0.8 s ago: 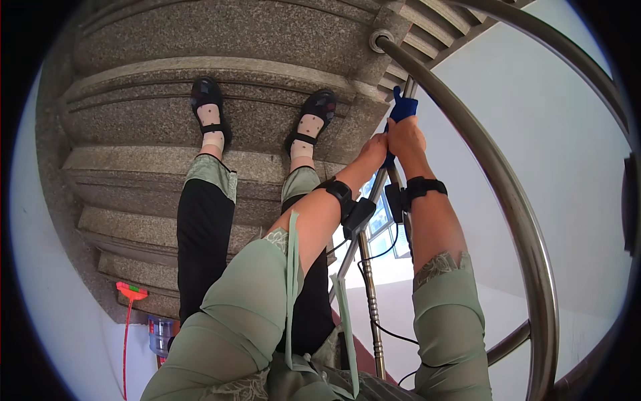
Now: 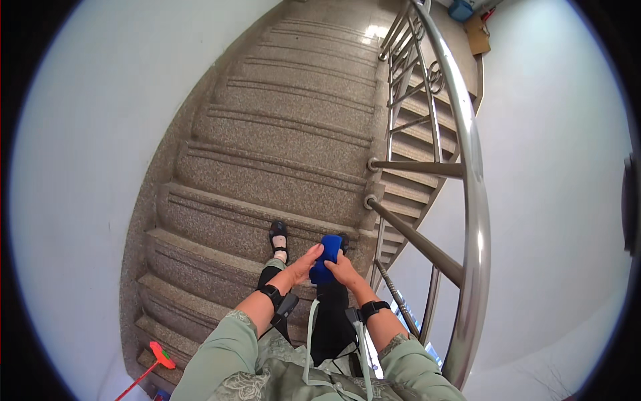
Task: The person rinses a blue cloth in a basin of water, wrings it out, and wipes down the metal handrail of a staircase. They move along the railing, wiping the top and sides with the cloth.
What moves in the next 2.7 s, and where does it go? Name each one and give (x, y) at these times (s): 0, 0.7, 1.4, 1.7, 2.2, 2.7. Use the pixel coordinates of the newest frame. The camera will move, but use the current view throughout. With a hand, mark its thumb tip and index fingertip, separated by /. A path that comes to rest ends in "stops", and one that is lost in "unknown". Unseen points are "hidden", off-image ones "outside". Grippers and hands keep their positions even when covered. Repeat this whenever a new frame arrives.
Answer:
blue cloth: (325, 258) (245, 230) (156, 200) (155, 211) (261, 263) (266, 230)
left hand: (320, 247)/(325, 247) (236, 229)/(241, 212) (148, 184)/(155, 179) (158, 176)/(163, 191) (296, 245)/(287, 246) (288, 229)/(312, 219)
right hand: (324, 261)/(329, 248) (368, 261)/(367, 250) (317, 346)/(316, 344) (306, 344)/(302, 338) (298, 359)/(294, 350) (269, 392)/(271, 378)

